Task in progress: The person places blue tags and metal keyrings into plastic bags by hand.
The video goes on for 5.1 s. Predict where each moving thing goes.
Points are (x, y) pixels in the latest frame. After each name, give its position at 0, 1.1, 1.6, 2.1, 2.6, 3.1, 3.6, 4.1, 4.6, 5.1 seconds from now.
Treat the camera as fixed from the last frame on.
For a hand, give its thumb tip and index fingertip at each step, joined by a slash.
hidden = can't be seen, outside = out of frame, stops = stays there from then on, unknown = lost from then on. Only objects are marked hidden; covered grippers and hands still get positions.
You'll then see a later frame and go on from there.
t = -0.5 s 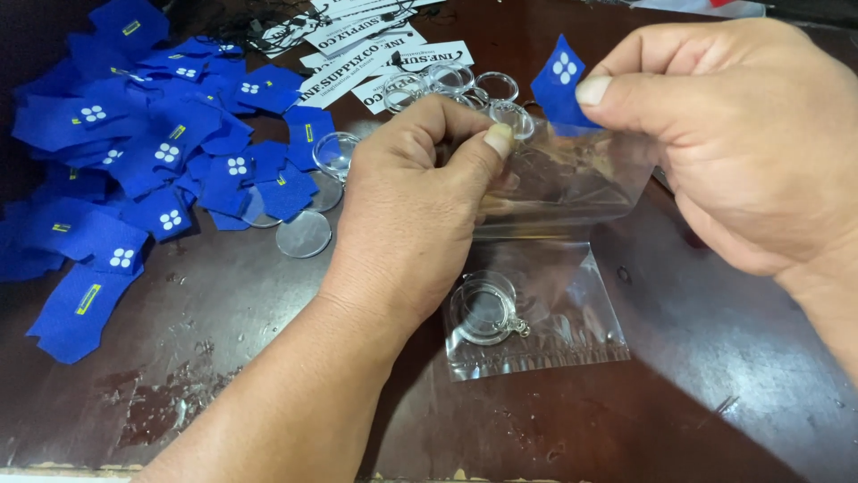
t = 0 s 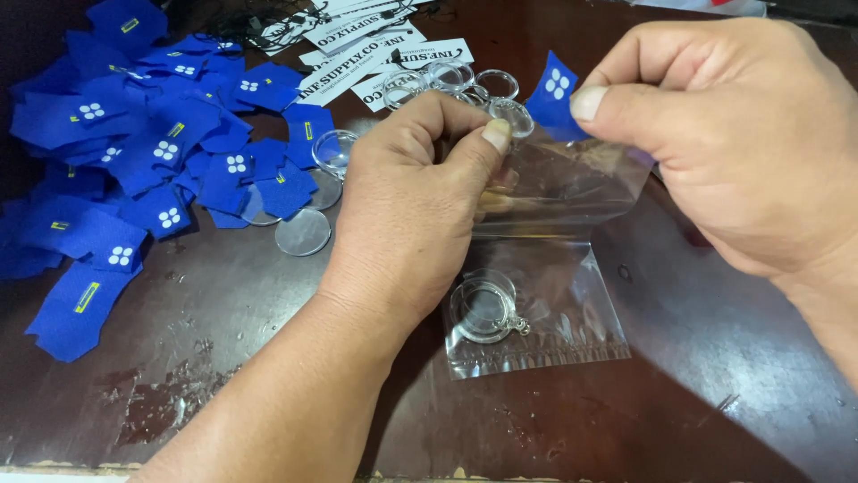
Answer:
blue fabric tag with white dots: (556, 97) (540, 119) (558, 65) (537, 110) (584, 36) (562, 37) (552, 74) (555, 74) (542, 96) (542, 102)
right hand: (578, 100)/(574, 116) (573, 121)/(570, 153) (574, 72)/(582, 85) (570, 109)/(559, 124) (605, 38)/(608, 47) (585, 43)/(591, 63) (572, 80)/(567, 99) (582, 73)/(578, 99) (569, 93)/(565, 127) (563, 104)/(559, 137)

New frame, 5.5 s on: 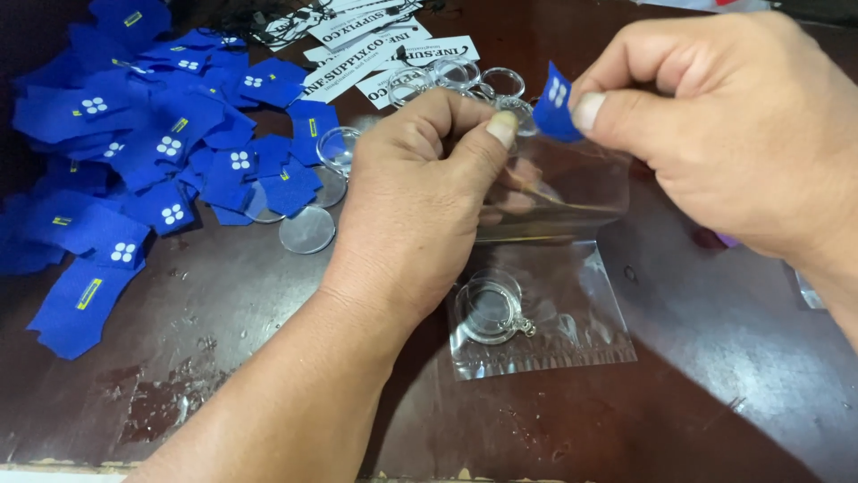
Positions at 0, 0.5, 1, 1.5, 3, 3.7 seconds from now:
blue fabric tag with white dots: (555, 105) (554, 100) (560, 79) (537, 84) (537, 167) (612, 100)
clear plastic bag with keyring: (544, 250) (546, 250) (545, 250) (545, 251) (545, 252) (593, 127)
left hand: (512, 120)/(515, 143) (513, 124)/(517, 147) (510, 122)/(513, 145) (511, 120)/(511, 140) (509, 118)/(508, 143) (435, 46)/(465, 73)
right hand: (583, 105)/(577, 138) (587, 103)/(570, 124) (558, 110)/(561, 136) (562, 106)/(548, 70) (558, 136)/(542, 108) outside

